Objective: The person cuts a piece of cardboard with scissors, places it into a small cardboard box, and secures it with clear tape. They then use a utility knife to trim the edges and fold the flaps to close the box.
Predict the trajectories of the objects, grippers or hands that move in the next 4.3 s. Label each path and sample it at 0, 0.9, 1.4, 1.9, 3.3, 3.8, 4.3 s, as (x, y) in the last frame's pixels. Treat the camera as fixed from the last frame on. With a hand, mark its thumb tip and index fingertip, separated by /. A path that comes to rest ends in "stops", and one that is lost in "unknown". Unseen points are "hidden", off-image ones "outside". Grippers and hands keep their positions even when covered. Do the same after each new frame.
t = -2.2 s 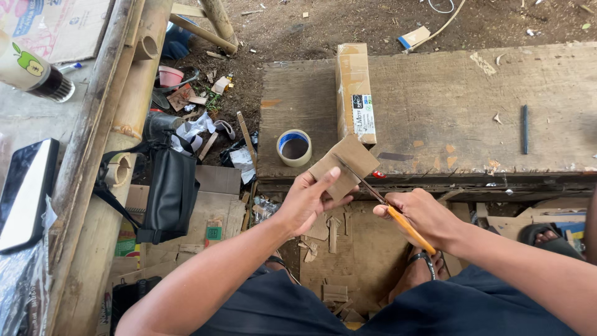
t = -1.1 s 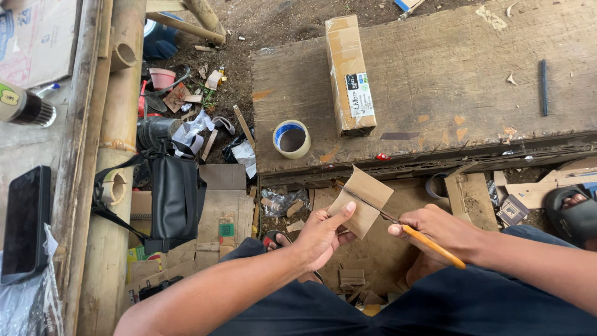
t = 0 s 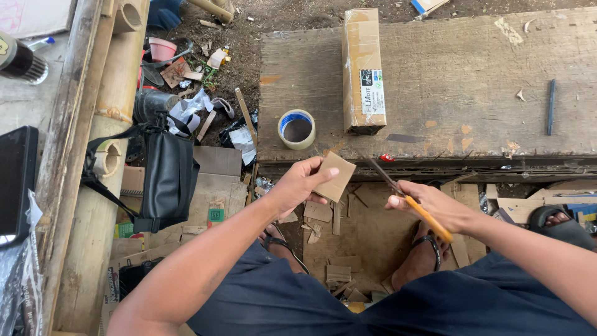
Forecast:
small brown cardboard piece: (334, 176) (343, 189) (342, 190) (348, 204) (335, 179) (344, 191) (345, 196)
orange-handled scissors: (403, 194) (397, 209) (395, 210) (390, 214) (398, 198) (391, 205) (390, 208)
left hand: (336, 171)/(340, 170) (346, 187)/(353, 183) (344, 188)/(350, 185) (344, 188)/(355, 199) (339, 177)/(344, 169) (347, 185)/(358, 184) (348, 190)/(358, 192)
right hand: (391, 201)/(396, 205) (379, 212)/(404, 214) (381, 212)/(404, 219) (375, 216)/(400, 224) (385, 202)/(401, 198) (377, 212)/(394, 205) (377, 222)/(394, 206)

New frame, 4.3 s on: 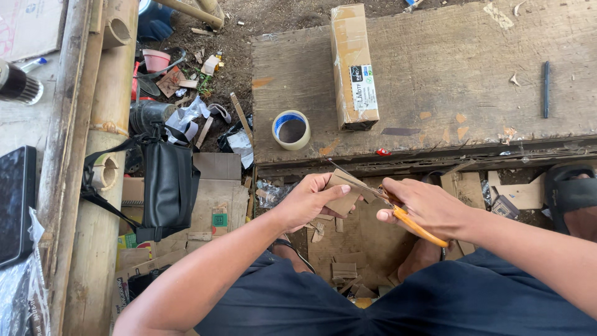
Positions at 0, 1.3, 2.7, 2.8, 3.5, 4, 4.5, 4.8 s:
small brown cardboard piece: (344, 193) (351, 208) (347, 189) (347, 188) (345, 184) (347, 186) (335, 177) (341, 188)
orange-handled scissors: (390, 202) (385, 207) (397, 193) (398, 192) (396, 194) (393, 193) (395, 194) (391, 197)
left hand: (346, 187)/(357, 188) (352, 202)/(363, 202) (343, 198)/(347, 183) (342, 197)/(346, 182) (341, 185)/(348, 179) (344, 185)/(352, 179) (338, 182)/(342, 176) (342, 194)/(348, 187)
right hand: (377, 216)/(395, 200) (374, 226)/(400, 205) (384, 204)/(411, 198) (383, 200)/(409, 198) (383, 200)/(399, 195) (379, 201)/(396, 192) (383, 199)/(400, 196) (377, 204)/(395, 195)

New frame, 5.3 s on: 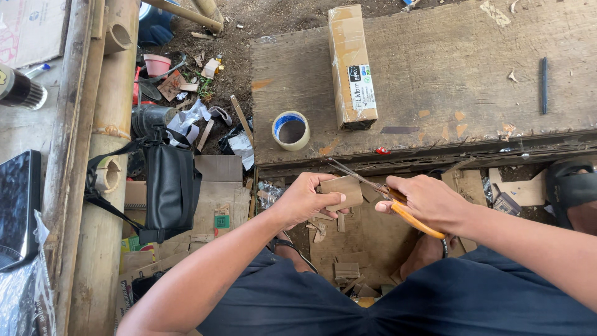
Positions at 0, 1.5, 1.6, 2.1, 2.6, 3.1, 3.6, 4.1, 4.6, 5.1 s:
left hand: (343, 198)/(349, 189) (345, 190)/(351, 186) (345, 190)/(351, 187) (339, 189)/(344, 178) (342, 195)/(349, 182) (343, 196)/(351, 183) (340, 186)/(335, 175) (344, 196)/(352, 192) (344, 196)/(351, 192) (340, 191)/(345, 176)
right hand: (376, 208)/(399, 198) (379, 195)/(394, 204) (379, 196)/(395, 204) (382, 195)/(398, 199) (375, 209)/(398, 199) (377, 212)/(401, 204) (381, 200)/(401, 198) (373, 210)/(392, 197) (374, 210)/(401, 205) (379, 198)/(398, 193)

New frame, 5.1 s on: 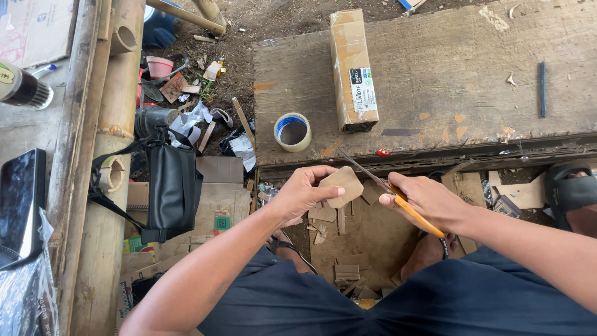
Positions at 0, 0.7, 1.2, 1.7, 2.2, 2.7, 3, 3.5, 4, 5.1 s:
small brown cardboard piece: (342, 187) (340, 192) (335, 186) (345, 190) (347, 190) (343, 186) (342, 180) (331, 146) (287, 129) (347, 104)
orange-handled scissors: (393, 193) (389, 197) (393, 198) (392, 198) (391, 202) (396, 191) (462, 122) (467, 125) (488, 115) (488, 115)
long cardboard box: (354, 71) (354, 71) (354, 71) (354, 71) (354, 71) (354, 71) (354, 71) (354, 71) (352, 65) (350, 121)
left hand: (341, 192)/(346, 177) (341, 196)/(351, 187) (338, 190)/(341, 176) (344, 192)/(351, 180) (344, 193)/(352, 180) (343, 188)/(349, 172) (332, 165)/(342, 170) (324, 150)/(318, 134) (306, 137)/(283, 123) (359, 127)/(341, 98)
right hand: (380, 199)/(399, 194) (375, 211)/(396, 200) (378, 199)/(401, 204) (376, 207)/(396, 199) (374, 205)/(398, 207) (381, 194)/(406, 201) (450, 125)/(480, 133) (477, 112)/(480, 82) (364, 99)/(340, 80) (370, 135)/(351, 68)

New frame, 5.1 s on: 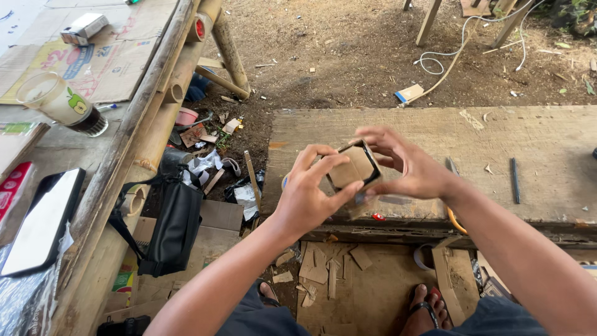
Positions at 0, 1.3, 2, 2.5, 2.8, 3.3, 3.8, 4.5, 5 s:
small brown cardboard piece: (351, 167) (359, 157) (352, 157) (358, 157) (358, 156) (362, 152) (356, 154) stops
roll of clear tape: (287, 182) (287, 182) (287, 182) (287, 182) (287, 182) hidden hidden (299, 188) (333, 251)
left hand: (359, 188)/(346, 162) (372, 201)/(329, 126) (353, 172)/(348, 144) (351, 180)/(354, 148) (352, 177)/(355, 145) (356, 180)/(353, 138) (354, 183)/(343, 131) (290, 183)/(292, 171) (328, 261)/(333, 237)
right hand: (369, 197)/(356, 139) (377, 151)/(382, 150) (362, 152)/(359, 138) (365, 147)/(359, 130) (365, 146)/(355, 133) (384, 148)/(381, 126) (372, 186)/(369, 156) (373, 264)/(376, 248) (331, 273)/(325, 256)

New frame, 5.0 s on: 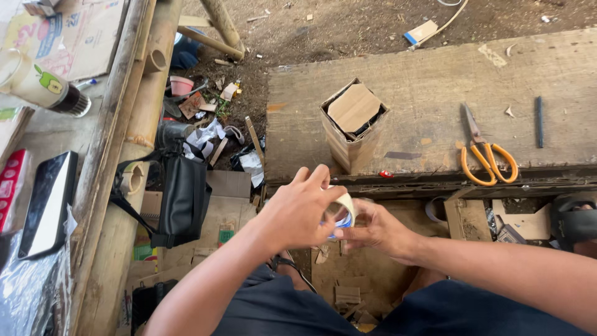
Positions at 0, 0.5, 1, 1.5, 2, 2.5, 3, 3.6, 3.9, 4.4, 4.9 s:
roll of clear tape: (340, 213) (375, 209) (400, 154) (402, 148) (402, 151) (398, 155) (389, 161) (395, 159) (396, 155) (396, 155) (401, 153)
left hand: (334, 223)/(339, 199) (357, 193)/(357, 187) (335, 58)/(334, 76) (339, 59)/(340, 77) (342, 67)/(341, 82) (343, 67)/(342, 81) (339, 69)/(338, 87) (348, 63)/(347, 78) (344, 63)/(342, 78) (344, 68)/(343, 85) (340, 74)/(340, 91)
right hand: (339, 234)/(333, 218) (364, 248)/(375, 210) (420, 154)/(414, 159) (420, 137)/(415, 147) (417, 136)/(400, 152) (415, 141)/(397, 151) (406, 154)/(383, 144) (417, 141)/(391, 141) (404, 151)/(391, 151) (403, 154)/(396, 154) (401, 148)/(398, 153)

